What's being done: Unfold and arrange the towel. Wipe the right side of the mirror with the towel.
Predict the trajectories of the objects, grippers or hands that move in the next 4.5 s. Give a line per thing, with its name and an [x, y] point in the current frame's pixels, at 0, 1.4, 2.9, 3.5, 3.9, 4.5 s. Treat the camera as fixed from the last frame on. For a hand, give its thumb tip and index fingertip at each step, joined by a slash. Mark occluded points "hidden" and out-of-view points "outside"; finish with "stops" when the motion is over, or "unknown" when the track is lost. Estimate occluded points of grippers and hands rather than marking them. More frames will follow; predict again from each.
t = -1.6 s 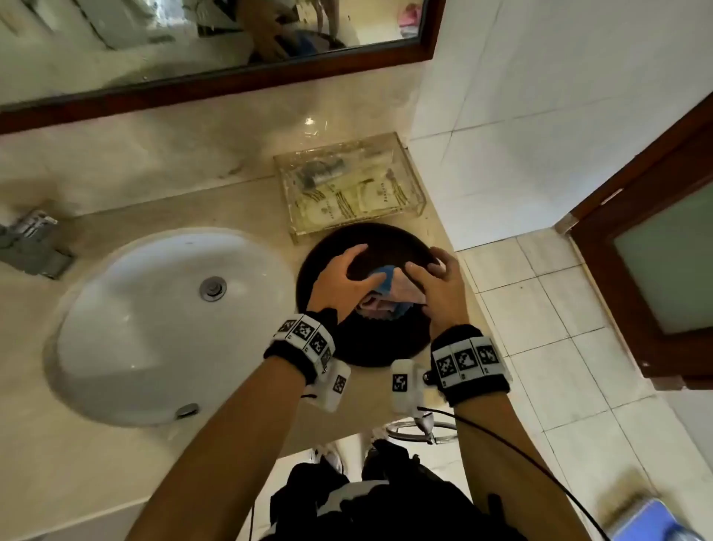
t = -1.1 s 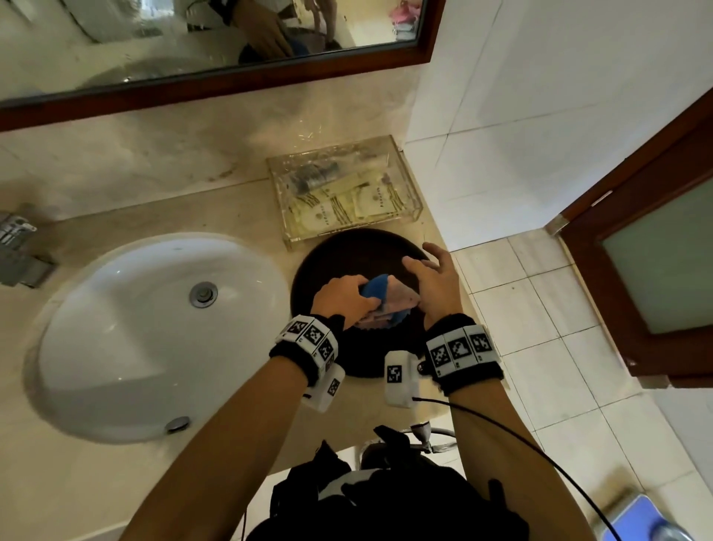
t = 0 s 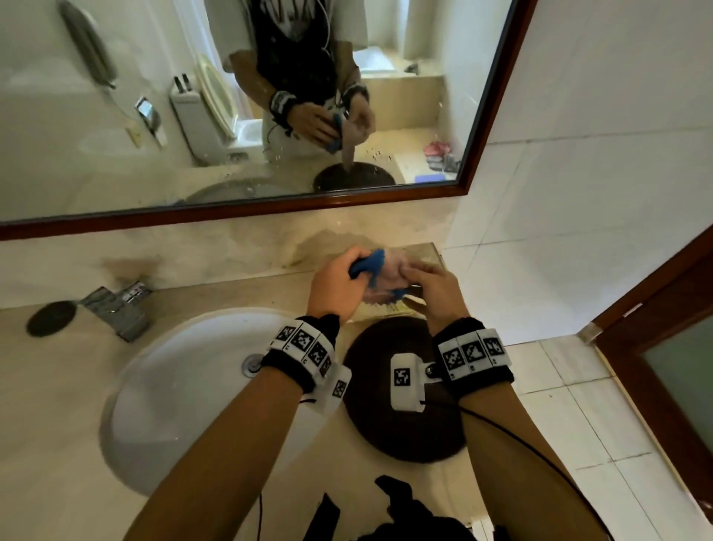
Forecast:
blue and pinkish-gray towel: [385, 276] [376, 185] [463, 42] outside outside outside
left hand: [366, 274]/[374, 260] [353, 175]/[370, 140] outside outside outside outside
right hand: [401, 271]/[404, 268] [406, 194]/[425, 140] [464, 32]/outside outside outside outside

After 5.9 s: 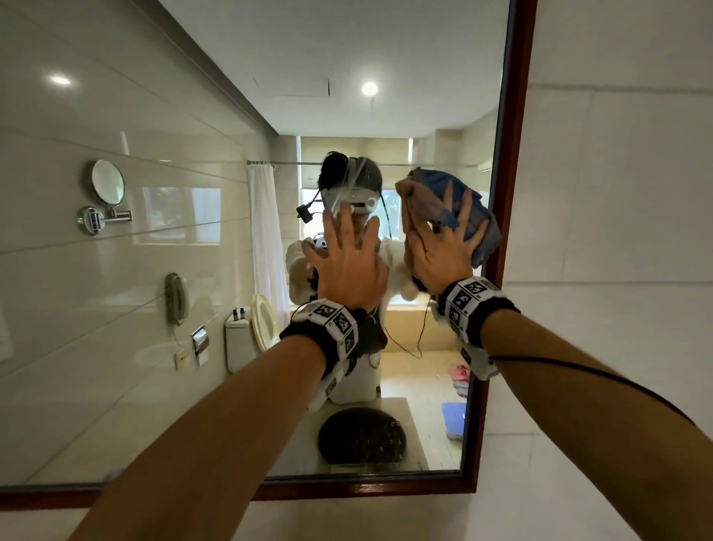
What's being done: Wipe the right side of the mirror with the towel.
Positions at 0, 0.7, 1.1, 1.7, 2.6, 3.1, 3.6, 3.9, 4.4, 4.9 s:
blue and pinkish-gray towel: [448, 212] [445, 241] [452, 224] [453, 287] [449, 310] [450, 296] [438, 355] [434, 398] [442, 311] [434, 436]
left hand: [381, 255]/[372, 216] [388, 251]/[371, 221] [387, 254]/[371, 226] [392, 257]/[371, 224] [393, 289]/[381, 248] [387, 308]/[385, 272] [382, 351]/[382, 308] [376, 359]/[382, 310] [377, 359]/[381, 309] [378, 364]/[385, 317]
right hand: [408, 228]/[413, 192] [409, 268]/[408, 232] [413, 245]/[427, 203] [432, 296]/[423, 265] [418, 328]/[413, 309] [419, 312]/[413, 288] [401, 371]/[398, 349] [396, 414]/[403, 385] [405, 321]/[403, 302] [394, 444]/[408, 425]

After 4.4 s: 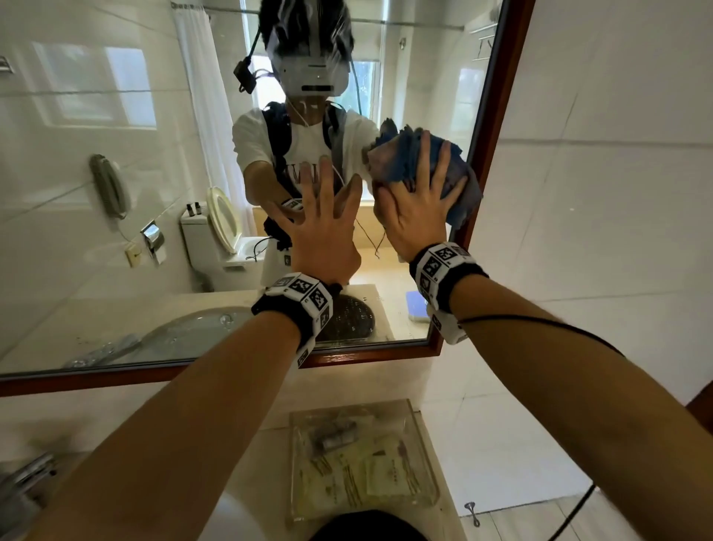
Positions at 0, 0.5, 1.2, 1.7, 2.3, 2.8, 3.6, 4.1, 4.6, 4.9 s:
blue and pinkish-gray towel: [426, 173] [405, 309] [419, 225] [395, 318] [412, 260] [403, 341] [409, 284] [392, 340] [417, 280] [413, 258]
left hand: [348, 232]/[353, 171] [350, 237]/[358, 181] [349, 269]/[354, 213] [359, 265]/[358, 215] [346, 289]/[356, 240] [345, 290]/[357, 243] [349, 290]/[359, 244] [362, 292]/[358, 247] [344, 302]/[356, 253] [332, 294]/[339, 243]
right hand: [381, 185]/[379, 165] [365, 317]/[380, 301] [382, 233]/[382, 205] [359, 334]/[368, 314] [374, 270]/[384, 242] [362, 357]/[381, 337] [379, 296]/[384, 269] [366, 363]/[370, 339] [418, 295]/[427, 270] [426, 262]/[424, 249]

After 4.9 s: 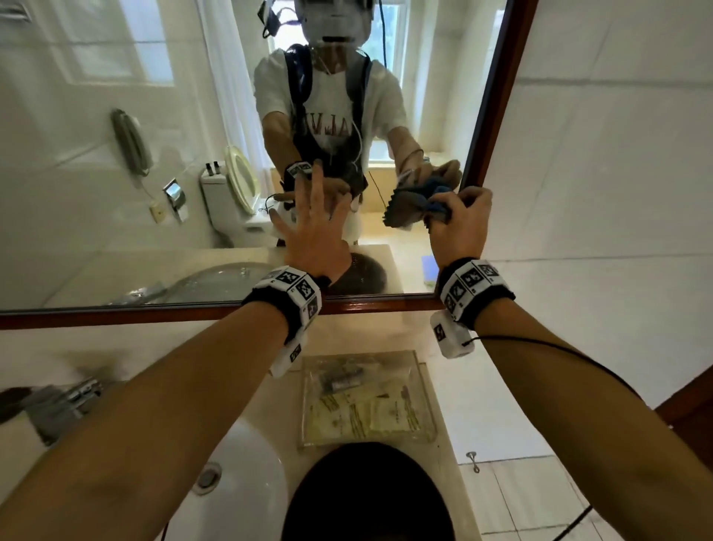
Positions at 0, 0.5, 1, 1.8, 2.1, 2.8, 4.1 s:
blue and pinkish-gray towel: [421, 209] [380, 230] [341, 255] [339, 274] [333, 284] [389, 290] [299, 270]
left hand: [340, 242]/[347, 192] [307, 248]/[325, 198] [302, 252]/[322, 202] [297, 257]/[319, 210] [298, 257]/[319, 210] [299, 254]/[321, 208] [212, 262]/[227, 208]
right hand: [434, 213]/[434, 200] [376, 227]/[385, 214] [349, 254]/[351, 248] [353, 267]/[357, 268] [345, 275]/[350, 273] [386, 286]/[402, 288] [321, 262]/[319, 260]

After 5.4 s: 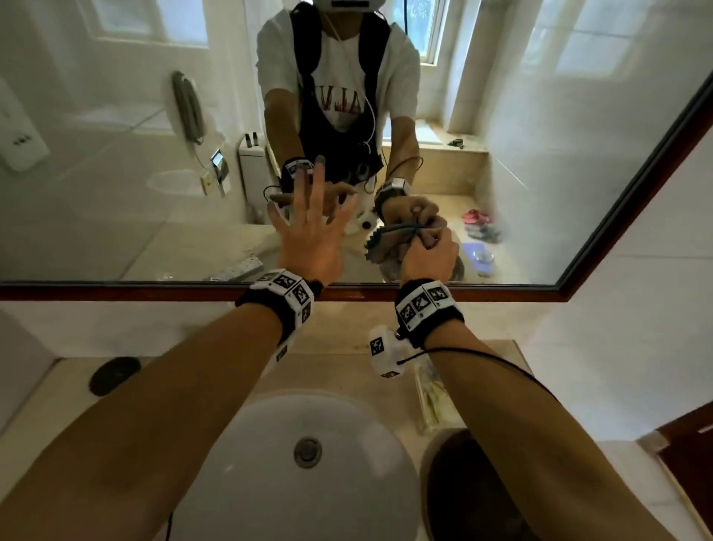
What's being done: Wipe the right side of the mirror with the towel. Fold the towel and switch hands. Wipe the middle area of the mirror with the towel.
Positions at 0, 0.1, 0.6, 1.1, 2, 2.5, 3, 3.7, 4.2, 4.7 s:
blue and pinkish-gray towel: [396, 244] [366, 245] [362, 253] [451, 264] [391, 281] [376, 301] [363, 313] [368, 320] [380, 303] [449, 289]
left hand: [331, 250]/[354, 194] [324, 250]/[346, 194] [321, 256]/[344, 197] [327, 253]/[343, 194] [328, 259]/[343, 195] [376, 270]/[370, 267] [339, 304]/[355, 287] [340, 309]/[345, 271] [356, 311]/[379, 284] [358, 269]/[363, 234]
right hand: [424, 238]/[424, 236] [392, 238]/[392, 239] [391, 246]/[387, 247] [466, 260]/[477, 258] [403, 280]/[428, 276] [385, 308]/[406, 267] [388, 341]/[400, 287] [389, 321]/[387, 308] [389, 297]/[390, 281] [451, 291]/[463, 281]

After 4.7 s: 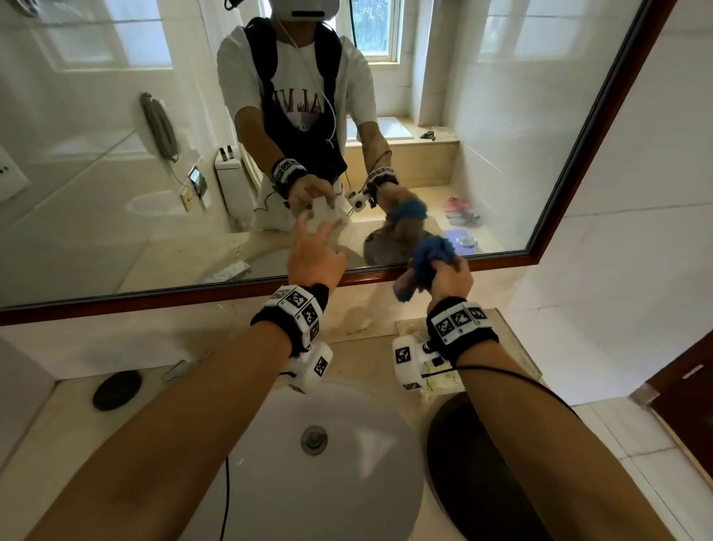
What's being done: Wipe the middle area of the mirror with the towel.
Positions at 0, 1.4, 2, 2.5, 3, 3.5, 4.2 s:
blue and pinkish-gray towel: [427, 262] [446, 238] [309, 257] [290, 262] [382, 242] [314, 224] [287, 267]
left hand: [338, 252]/[339, 219] [309, 241]/[326, 179] [235, 242]/[249, 176] [243, 237]/[252, 180] [245, 248]/[252, 183] [194, 253]/[198, 186] [193, 263]/[177, 192]
right hand: [428, 263]/[438, 254] [444, 244]/[446, 226] [306, 270]/[318, 248] [288, 275]/[298, 254] [381, 247]/[396, 230] [305, 222]/[323, 204] [302, 264]/[301, 252]

